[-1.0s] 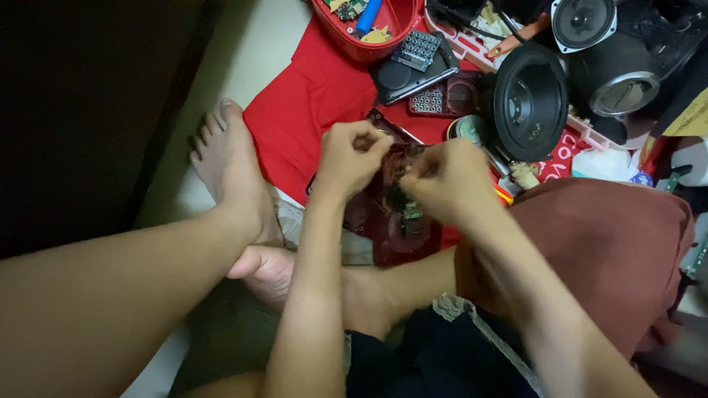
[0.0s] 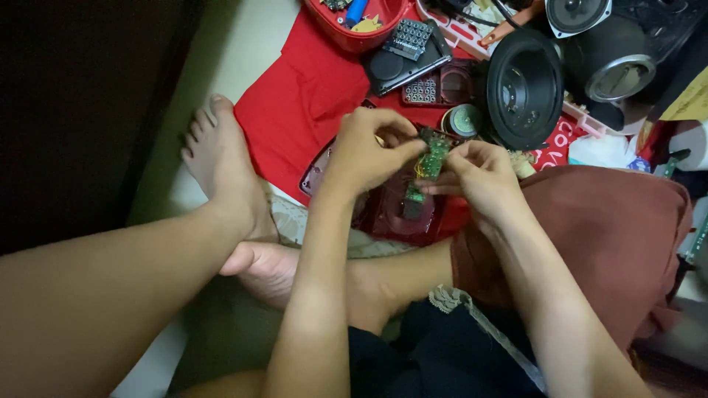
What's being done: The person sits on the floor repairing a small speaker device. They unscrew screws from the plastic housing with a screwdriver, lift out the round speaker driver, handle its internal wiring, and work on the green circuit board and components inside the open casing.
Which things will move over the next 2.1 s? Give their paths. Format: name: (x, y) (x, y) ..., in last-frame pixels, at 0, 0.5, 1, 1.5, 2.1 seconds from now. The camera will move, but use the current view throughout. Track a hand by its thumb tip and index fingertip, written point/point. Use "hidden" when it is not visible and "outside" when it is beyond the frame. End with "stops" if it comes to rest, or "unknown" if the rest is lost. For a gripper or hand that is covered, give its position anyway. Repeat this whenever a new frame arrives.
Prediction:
green circuit board with wires: (433, 156) (438, 154) (413, 145) stops
left hand: (417, 152)/(413, 136) (408, 150)/(406, 126) (409, 132)/(400, 120) (410, 122)/(399, 122) (408, 112)/(405, 119)
right hand: (446, 158)/(443, 165) (451, 154)/(447, 160) (441, 158)/(433, 160) (414, 166)/(413, 141) (416, 168)/(416, 146)

